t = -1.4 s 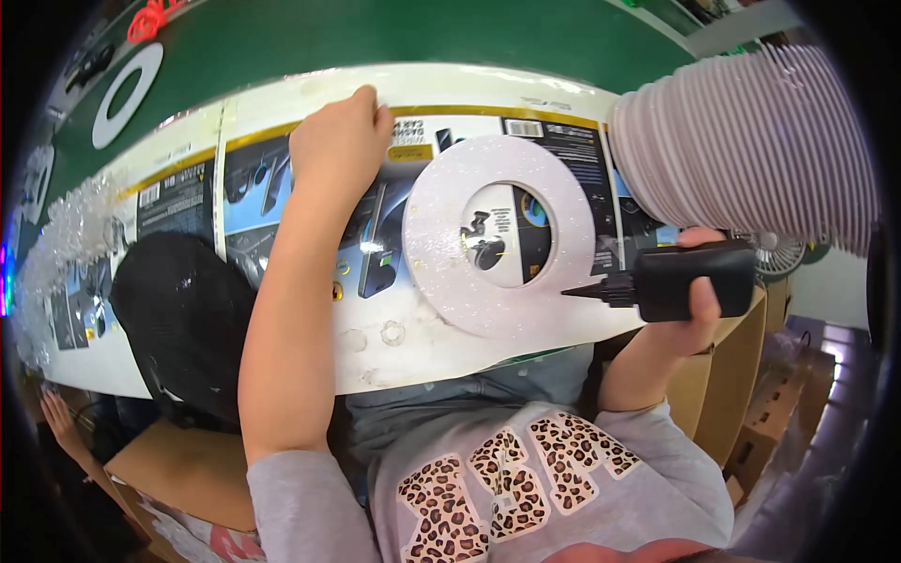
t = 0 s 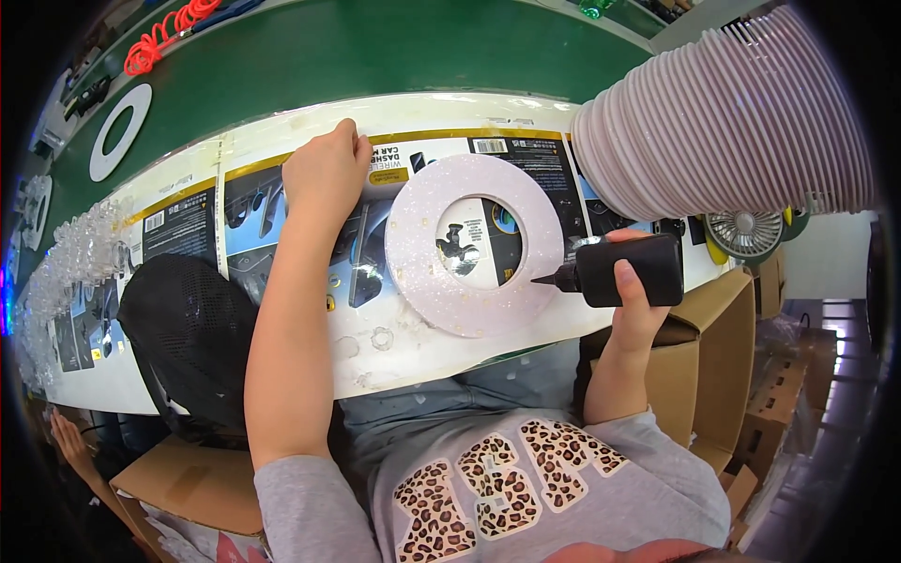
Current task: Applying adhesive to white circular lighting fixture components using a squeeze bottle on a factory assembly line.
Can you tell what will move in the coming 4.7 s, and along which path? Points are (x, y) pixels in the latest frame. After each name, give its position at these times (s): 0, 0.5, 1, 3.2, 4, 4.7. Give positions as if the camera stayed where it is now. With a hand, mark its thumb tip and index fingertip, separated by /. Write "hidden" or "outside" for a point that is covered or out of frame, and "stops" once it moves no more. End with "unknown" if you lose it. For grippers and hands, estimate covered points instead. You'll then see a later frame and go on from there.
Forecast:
black squeeze bottle: (619, 272) (618, 262) (615, 258) (619, 291) (619, 255) (607, 260)
right hand: (615, 264)/(619, 236) (614, 253)/(615, 228) (608, 248)/(610, 226) (616, 287)/(615, 260) (640, 238)/(617, 230) (630, 245)/(606, 231)

